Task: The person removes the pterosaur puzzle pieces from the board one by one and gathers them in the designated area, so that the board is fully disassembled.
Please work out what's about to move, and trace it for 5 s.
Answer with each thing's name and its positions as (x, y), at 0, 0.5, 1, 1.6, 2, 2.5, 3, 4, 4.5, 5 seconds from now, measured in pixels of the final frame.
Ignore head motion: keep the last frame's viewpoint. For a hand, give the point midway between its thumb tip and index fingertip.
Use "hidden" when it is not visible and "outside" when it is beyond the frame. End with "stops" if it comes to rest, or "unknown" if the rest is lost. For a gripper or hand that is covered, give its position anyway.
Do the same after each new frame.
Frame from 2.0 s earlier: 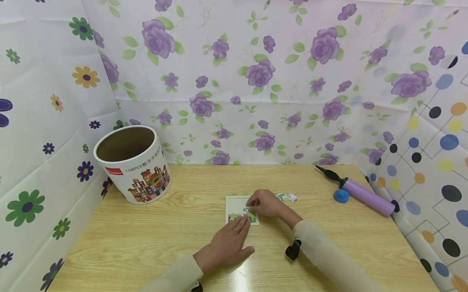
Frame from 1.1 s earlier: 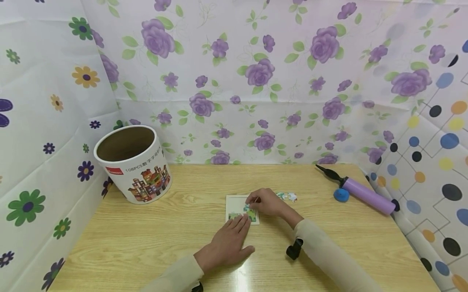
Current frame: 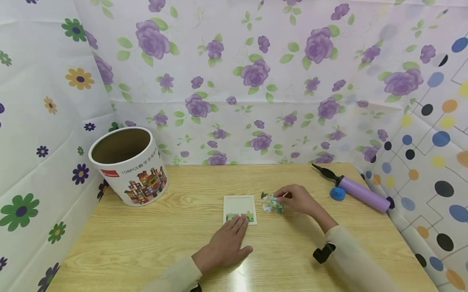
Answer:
teal and white puzzle piece: (275, 203) (291, 204) (291, 208) (290, 207) hidden hidden hidden (290, 208) stops
right hand: (272, 197) (287, 198) (286, 202) (285, 203) (280, 201) (265, 203) (247, 201) (229, 209) stops

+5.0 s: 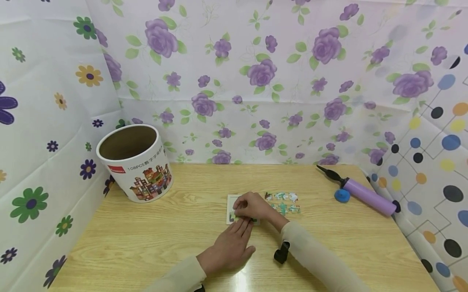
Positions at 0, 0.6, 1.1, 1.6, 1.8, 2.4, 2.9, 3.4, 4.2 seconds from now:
green puzzle piece with dark patch: (233, 217) (242, 210) (261, 209) (270, 217) (271, 220) stops
right hand: (232, 209) (240, 200) (258, 200) (268, 208) (268, 212) (268, 214) (268, 213) (261, 210) (240, 209)

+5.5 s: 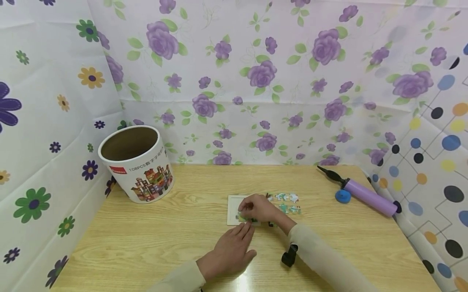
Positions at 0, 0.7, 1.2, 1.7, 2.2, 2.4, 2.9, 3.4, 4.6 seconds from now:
green puzzle edge piece: (244, 217) (258, 211) (277, 213) (285, 220) (286, 223) (286, 223) (286, 224) (286, 224) hidden
right hand: (237, 211) (254, 204) (273, 207) (281, 213) (281, 216) (280, 216) (280, 216) (279, 217) (249, 210)

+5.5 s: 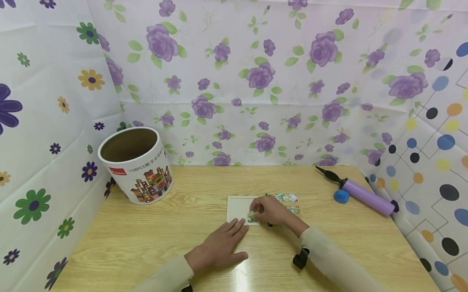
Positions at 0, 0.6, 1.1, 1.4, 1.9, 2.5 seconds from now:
green puzzle corner piece: (252, 217) (260, 216) (276, 219) (288, 221) (298, 224) hidden
right hand: (248, 212) (257, 209) (272, 210) (282, 212) (294, 215) unknown

